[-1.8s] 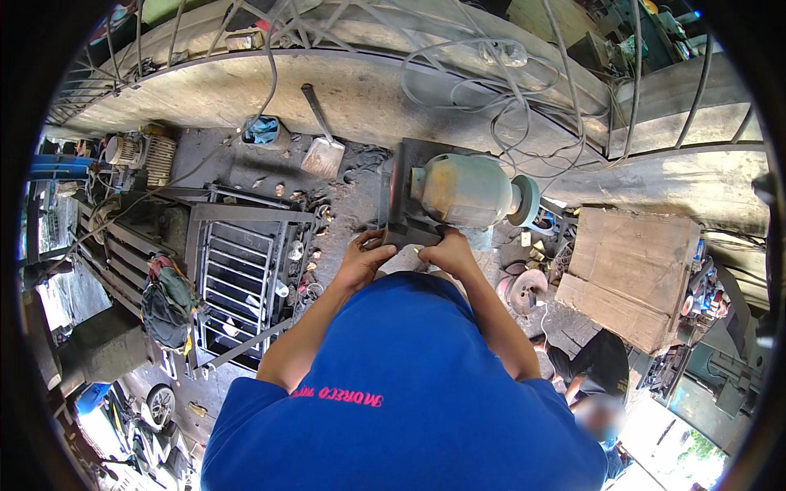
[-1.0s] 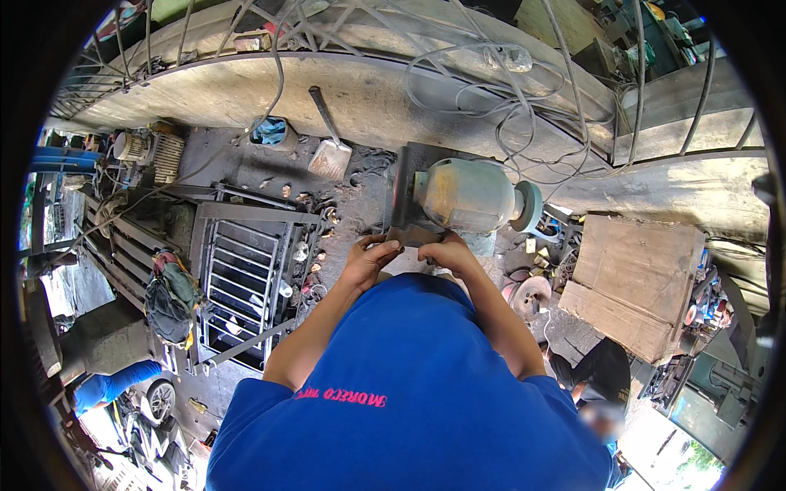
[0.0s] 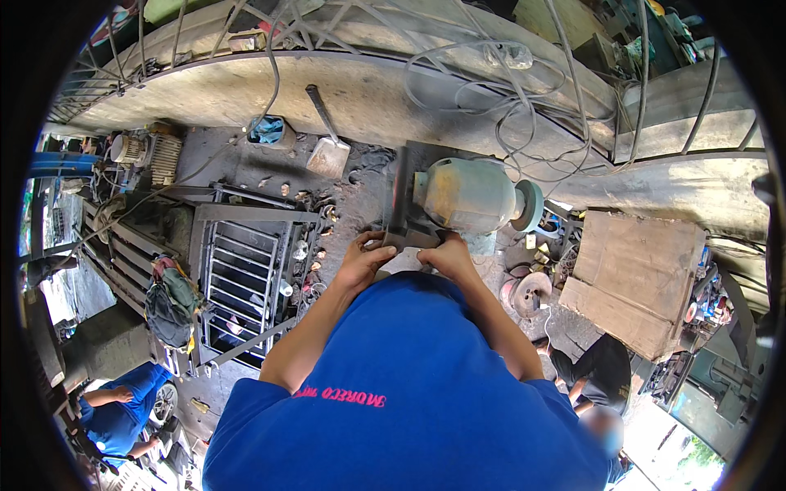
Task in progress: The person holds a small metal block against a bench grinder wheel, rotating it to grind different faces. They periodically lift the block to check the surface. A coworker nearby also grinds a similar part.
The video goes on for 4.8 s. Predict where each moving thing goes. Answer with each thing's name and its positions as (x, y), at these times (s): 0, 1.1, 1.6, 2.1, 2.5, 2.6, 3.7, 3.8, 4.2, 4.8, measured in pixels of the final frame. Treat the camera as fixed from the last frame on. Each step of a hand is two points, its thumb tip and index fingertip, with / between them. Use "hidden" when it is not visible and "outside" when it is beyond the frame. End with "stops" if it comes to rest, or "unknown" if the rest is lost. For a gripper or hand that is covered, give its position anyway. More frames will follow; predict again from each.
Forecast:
small stepped metal block: (413, 238) (414, 238) (408, 234) (410, 235) (416, 236) (415, 235) (407, 241) (408, 246) (414, 255) (417, 254)
left hand: (392, 250)/(387, 233) (393, 245)/(387, 235) (387, 243)/(380, 231) (387, 242)/(382, 233) (389, 245)/(386, 236) (389, 245)/(386, 236) (383, 263)/(385, 258) (385, 270)/(388, 263) (392, 281)/(387, 242) (394, 282)/(390, 238)
right hand: (422, 256)/(433, 249) (422, 255)/(430, 258) (417, 254)/(423, 245) (417, 254)/(422, 238) (423, 245)/(429, 229) (425, 241)/(431, 226) (423, 243)/(423, 244) (422, 255)/(425, 252) (422, 285)/(436, 246) (426, 287)/(442, 242)

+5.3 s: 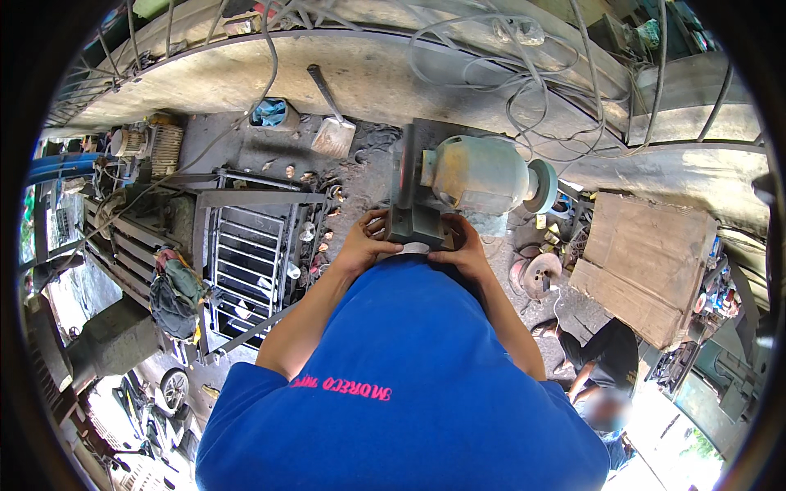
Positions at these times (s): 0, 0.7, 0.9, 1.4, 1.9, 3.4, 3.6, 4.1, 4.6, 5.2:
small stepped metal block: (419, 226) (423, 221) (422, 223) (417, 228) (411, 227) (409, 305) (410, 304) (417, 304) (406, 298) (403, 238)
left hand: (400, 249)/(392, 211) (401, 229)/(392, 209) (403, 235)/(392, 210) (405, 253)/(398, 216) (402, 244)/(399, 212) (412, 332)/(401, 298) (411, 328)/(403, 302) (415, 322)/(407, 307) (409, 316)/(400, 294) (395, 257)/(402, 231)
right hand: (431, 259)/(441, 217) (430, 237)/(442, 215) (430, 244)/(439, 219) (424, 261)/(429, 222) (411, 251)/(425, 221) (425, 347)/(447, 325) (435, 343)/(458, 325) (434, 342)/(457, 325) (439, 307)/(457, 287) (446, 235)/(421, 224)

